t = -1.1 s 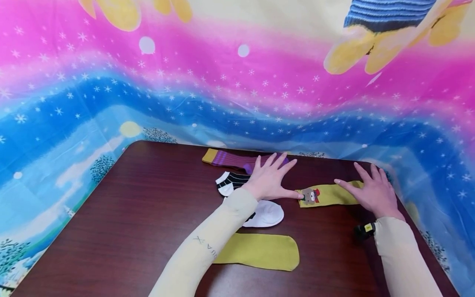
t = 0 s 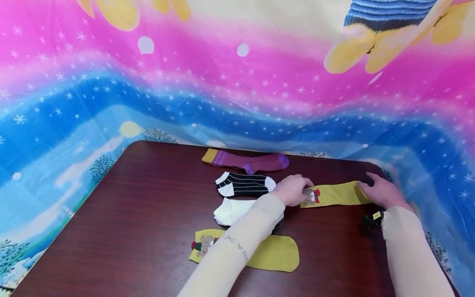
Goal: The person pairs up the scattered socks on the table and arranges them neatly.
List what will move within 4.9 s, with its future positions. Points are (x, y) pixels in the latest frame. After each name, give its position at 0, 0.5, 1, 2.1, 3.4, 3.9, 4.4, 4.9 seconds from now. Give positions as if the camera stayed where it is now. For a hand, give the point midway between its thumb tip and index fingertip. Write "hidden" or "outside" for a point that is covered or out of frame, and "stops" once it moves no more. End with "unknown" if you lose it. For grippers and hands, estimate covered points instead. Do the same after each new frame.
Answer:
yellow sock with bear print: (335, 195) (335, 194) (335, 197) (335, 198) (322, 179) (310, 176) (298, 174) (287, 176)
left hand: (313, 192) (308, 202) (304, 197) (309, 205) (289, 176) (274, 168) (261, 164) (250, 165)
right hand: (367, 177) (362, 185) (359, 192) (365, 195) (356, 181) (348, 178) (336, 179) (326, 181)

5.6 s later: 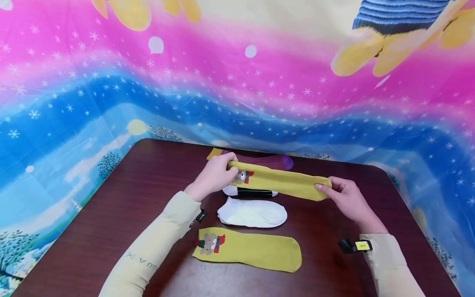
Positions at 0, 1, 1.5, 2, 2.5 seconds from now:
yellow sock with bear print: (278, 181) (259, 203) (255, 223) (251, 243) hidden
left hand: (238, 169) (215, 194) (208, 213) (203, 235) unknown
right hand: (320, 188) (305, 211) (299, 231) (301, 253) unknown

